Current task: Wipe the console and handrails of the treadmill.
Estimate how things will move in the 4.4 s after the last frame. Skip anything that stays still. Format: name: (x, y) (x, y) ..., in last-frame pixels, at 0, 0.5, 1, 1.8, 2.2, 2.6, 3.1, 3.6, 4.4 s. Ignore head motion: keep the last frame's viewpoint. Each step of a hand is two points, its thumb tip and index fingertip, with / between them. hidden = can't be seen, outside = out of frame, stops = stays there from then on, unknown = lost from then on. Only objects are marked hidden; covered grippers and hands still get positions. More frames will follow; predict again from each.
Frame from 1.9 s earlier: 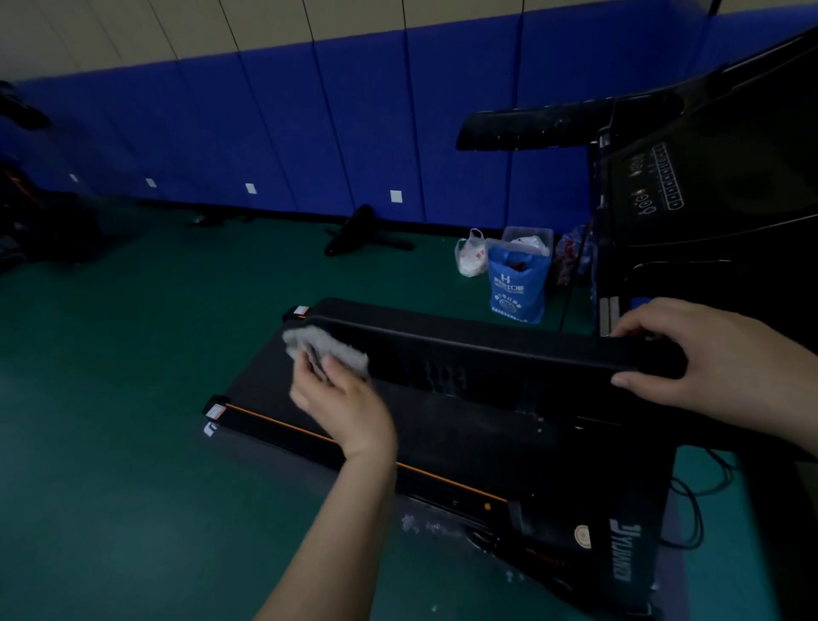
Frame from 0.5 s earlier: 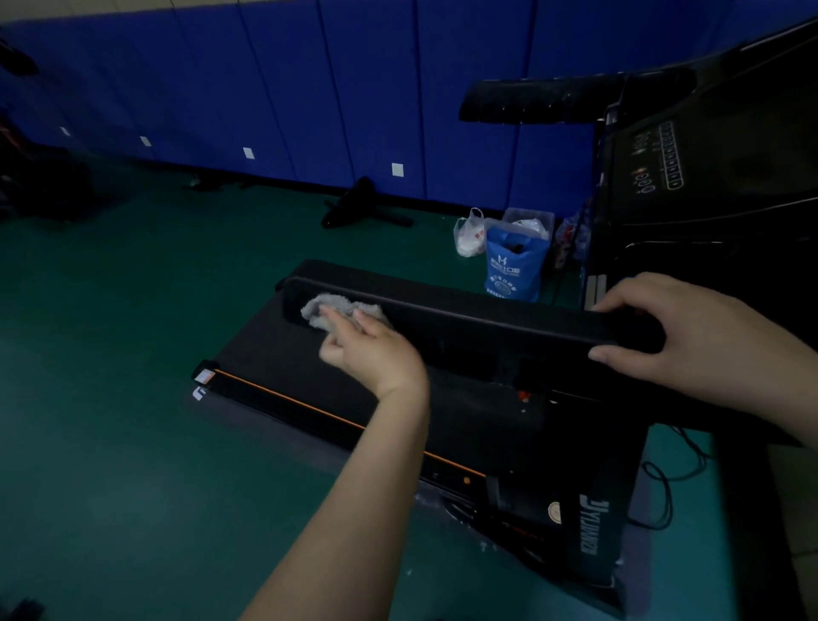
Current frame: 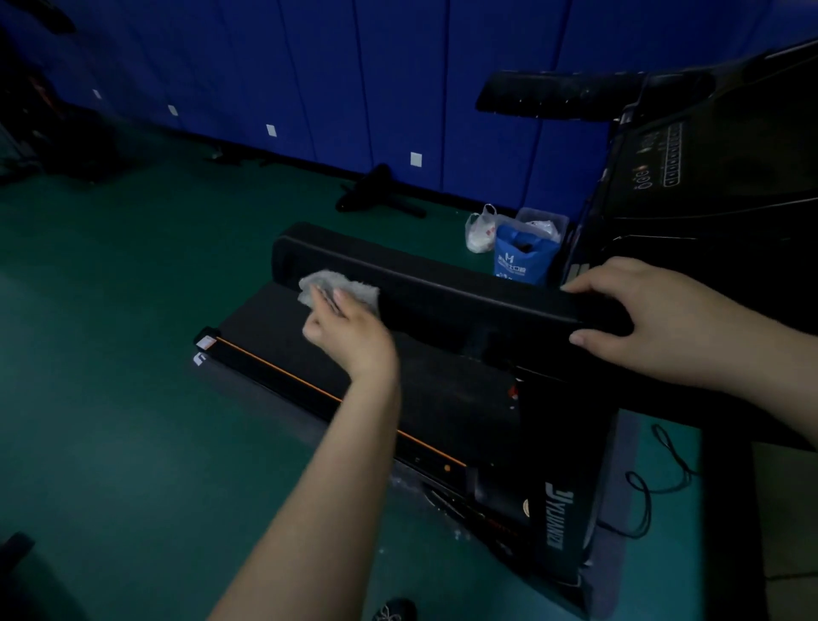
grey cleaning cloth: (340, 291) (372, 328) (391, 330) (543, 363) (520, 365) (552, 400) (531, 390) (629, 413) (424, 366)
left hand: (338, 292)/(318, 285) (380, 333)/(352, 324) (404, 334)/(385, 329) (598, 389)/(554, 341) (548, 362)/(495, 335) (578, 404)/(521, 375) (531, 394)/(493, 371) (642, 395)/(617, 407) (433, 365)/(412, 349)
right hand: (567, 340)/(553, 289) (572, 342)/(551, 288) (570, 339)/(552, 288) (579, 311)/(556, 282) (579, 310)/(556, 277) (579, 311)/(556, 278) (576, 312)/(556, 282) stops

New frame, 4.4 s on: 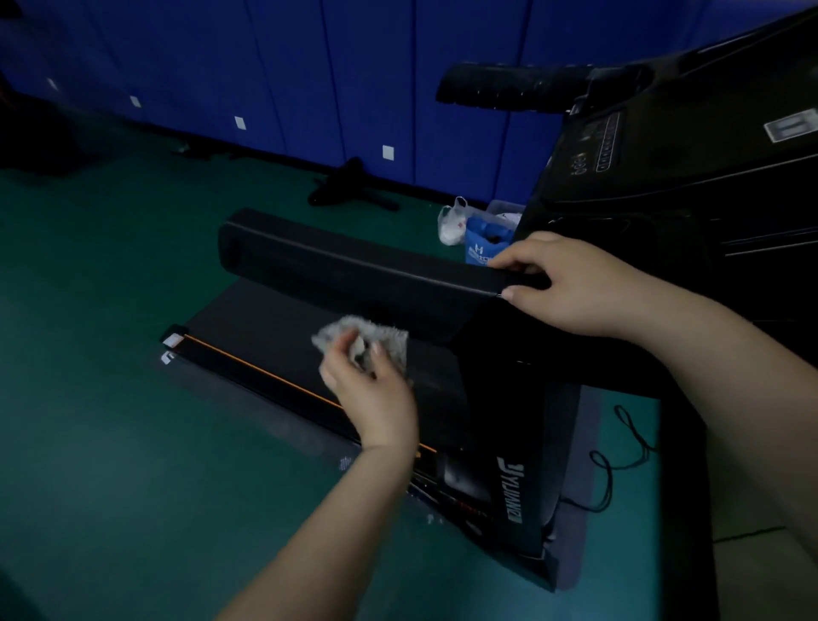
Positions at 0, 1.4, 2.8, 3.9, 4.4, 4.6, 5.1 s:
grey cleaning cloth: (364, 344) (229, 198) (266, 211) (347, 229) (411, 270) (418, 311) (429, 311)
left hand: (372, 343)/(353, 329) (222, 187)/(249, 189) (271, 205)/(282, 202) (347, 225)/(368, 222) (408, 262)/(429, 268) (426, 294)/(436, 316) (433, 297)/(430, 326)
right hand: (497, 292)/(482, 266) (397, 251)/(396, 247) (323, 222)/(358, 234) (355, 243)/(373, 256) (354, 242)/(372, 250) stops

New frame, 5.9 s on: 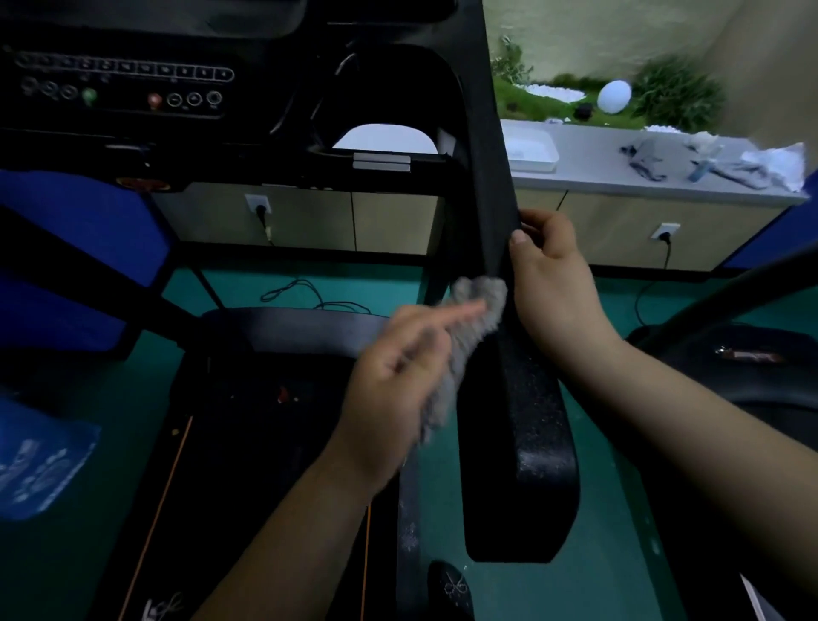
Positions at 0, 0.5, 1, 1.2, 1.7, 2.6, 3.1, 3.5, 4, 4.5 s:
grey cleaning cloth: (460, 339) (467, 351) (508, 439) (481, 502) (486, 523) (464, 299) (302, 206) (341, 145) (431, 184) (437, 183)
left hand: (449, 327)/(481, 298) (470, 343)/(465, 304) (555, 463)/(485, 382) (514, 526)/(444, 457) (510, 544)/(443, 474) (453, 275)/(453, 243) (290, 155)/(308, 142) (336, 192)/(349, 106) (421, 195)/(425, 158) (446, 196)/(432, 151)
right hand: (520, 224)/(514, 208) (508, 227)/(510, 210) (514, 227)/(517, 210) (516, 228)/(519, 210) (522, 227)/(519, 214) (506, 226)/(514, 215) (470, 198)/(511, 212) stops

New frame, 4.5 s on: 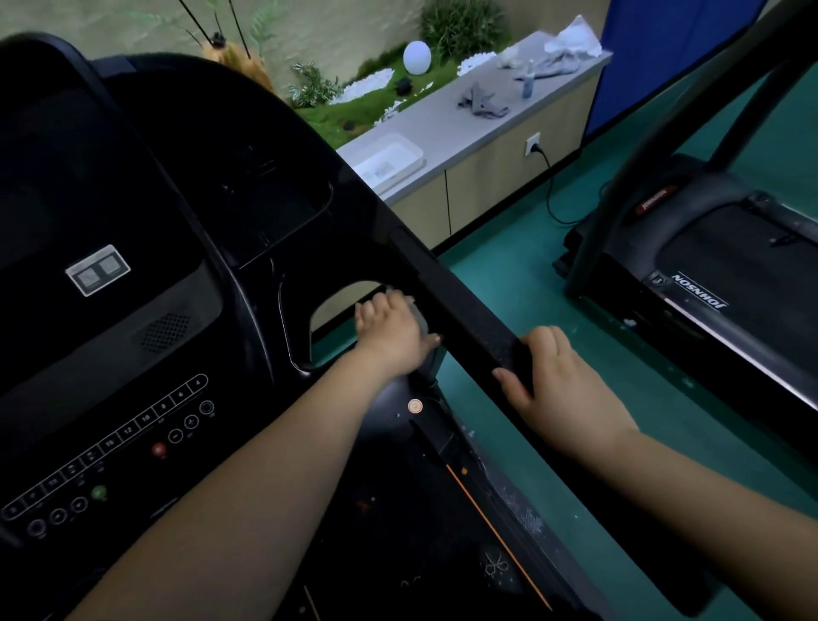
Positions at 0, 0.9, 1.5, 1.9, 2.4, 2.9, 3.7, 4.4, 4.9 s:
grey cleaning cloth: (415, 320) (361, 352) (380, 325) (274, 338) (348, 223) (349, 161) (364, 367) (356, 389) (270, 431)
left hand: (433, 329)/(390, 295) (366, 386)/(341, 342) (367, 343)/(361, 309) (294, 371)/(244, 323) (345, 243)/(330, 187) (339, 165)/(332, 129) (358, 375)/(348, 318) (343, 426)/(344, 371) (268, 427)/(291, 432)
right hand: (496, 368)/(525, 356) (494, 369)/(523, 351) (491, 366)/(520, 346) (476, 349)/(506, 335) stops

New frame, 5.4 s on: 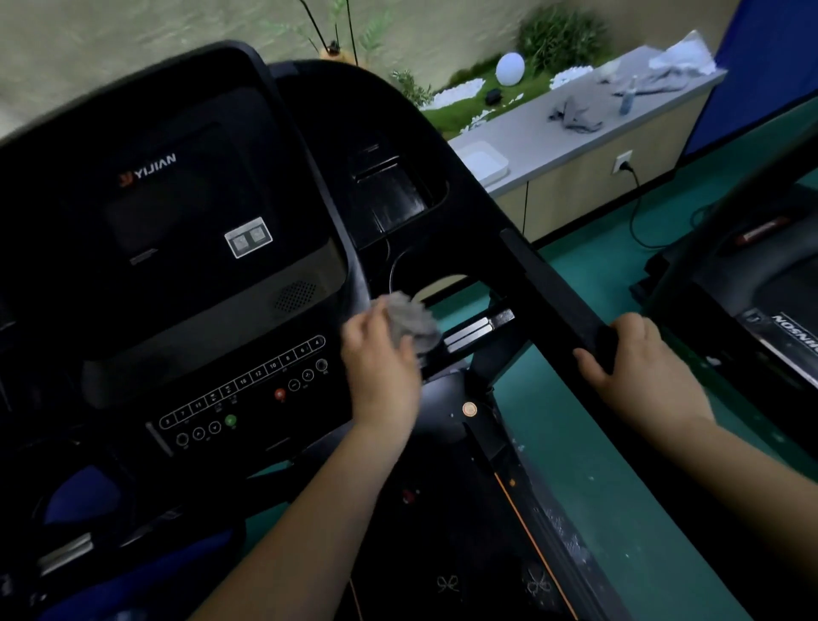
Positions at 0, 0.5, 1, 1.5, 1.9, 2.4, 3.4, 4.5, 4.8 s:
grey cleaning cloth: (410, 323) (369, 288) (357, 185) (402, 159) (408, 183) (415, 197) (402, 212) (296, 358) (353, 364)
left hand: (405, 338)/(384, 300) (382, 307)/(344, 271) (351, 175)/(346, 157) (401, 170)/(410, 166) (397, 187)/(409, 178) (402, 205)/(415, 199) (398, 209)/(404, 201) (288, 364)/(283, 345) (355, 399)/(361, 365)
right hand: (577, 350)/(613, 345) (569, 344)/(597, 318) (526, 290)/(547, 262) (526, 294)/(544, 271) (525, 295)/(543, 271) (526, 294)/(543, 269) (524, 293)/(543, 269) (448, 365)/(449, 328) (448, 370)/(439, 339)

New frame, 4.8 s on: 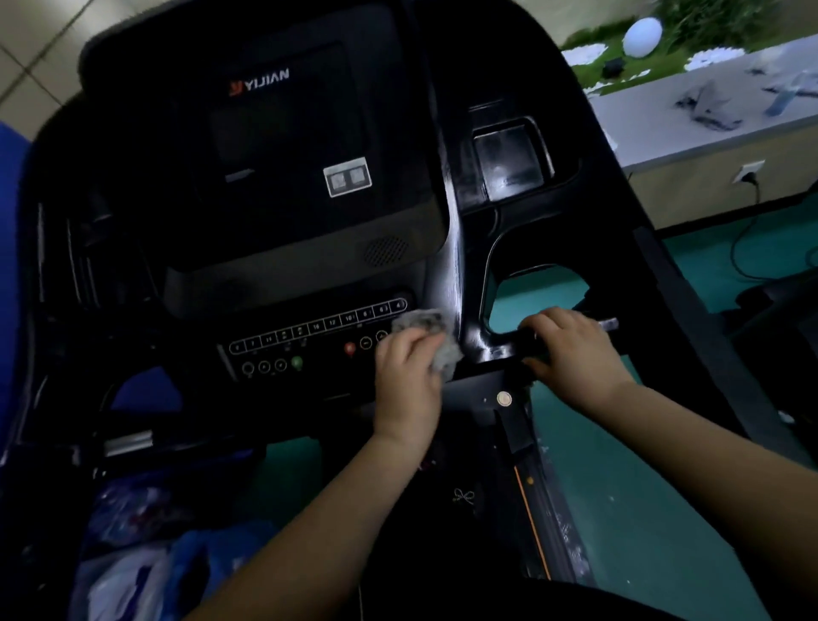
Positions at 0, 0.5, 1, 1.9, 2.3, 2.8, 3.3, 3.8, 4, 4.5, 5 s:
grey cleaning cloth: (432, 337) (411, 375) (350, 394) (446, 366) (303, 405) (482, 339) (327, 397) (290, 410) (205, 419) (193, 395) (183, 366)
left hand: (427, 374)/(440, 340) (408, 408)/(418, 379) (362, 420)/(354, 395) (452, 402)/(451, 371) (308, 425)/(306, 409) (481, 371)/(484, 345) (330, 415)/(333, 412) (313, 427)/(288, 413) (210, 431)/(196, 424) (206, 412)/(187, 395) (199, 385)/(179, 355)
right hand: (527, 367)/(525, 332) (537, 372)/(529, 329) (535, 372)/(531, 328) (537, 372)/(531, 327) (537, 373)/(530, 328) (545, 373)/(530, 326) (527, 368)/(529, 329) (370, 368)/(361, 303) (379, 372)/(361, 303) (371, 355)/(353, 278) (359, 351)/(352, 277)

